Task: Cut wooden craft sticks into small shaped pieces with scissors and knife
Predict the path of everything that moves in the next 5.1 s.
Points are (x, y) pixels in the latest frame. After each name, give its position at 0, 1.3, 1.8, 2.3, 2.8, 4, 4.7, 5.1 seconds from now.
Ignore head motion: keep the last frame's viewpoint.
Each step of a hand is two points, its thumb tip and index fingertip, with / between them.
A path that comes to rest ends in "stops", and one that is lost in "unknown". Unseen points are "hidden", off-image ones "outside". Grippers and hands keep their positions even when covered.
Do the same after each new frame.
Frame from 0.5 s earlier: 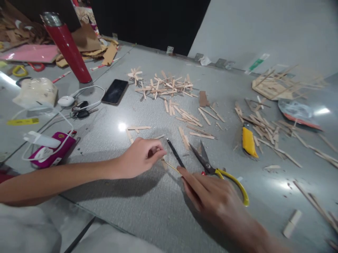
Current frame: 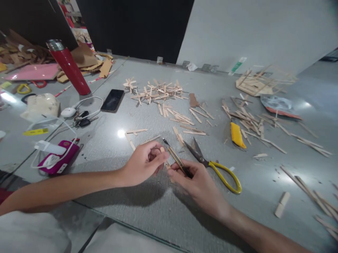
small wooden craft stick: (165, 160) (169, 148) (169, 150) (168, 148) (168, 149) (169, 143) (172, 156) (174, 163)
red-handled scissors: (184, 170) (179, 169) (178, 172) (176, 170) (182, 169) (194, 165) (194, 166) (193, 168)
left hand: (170, 155)/(164, 158) (161, 156)/(159, 166) (160, 157)/(157, 167) (161, 155)/(156, 166) (159, 153)/(158, 164) (160, 149)/(164, 158) (164, 157)/(165, 164) (166, 161)/(167, 168)
right hand: (165, 168)/(168, 176) (175, 169)/(167, 158) (171, 172)/(164, 159) (171, 161)/(163, 156) (175, 159)/(165, 154) (190, 165)/(179, 156) (184, 163)/(180, 154) (178, 157)/(184, 173)

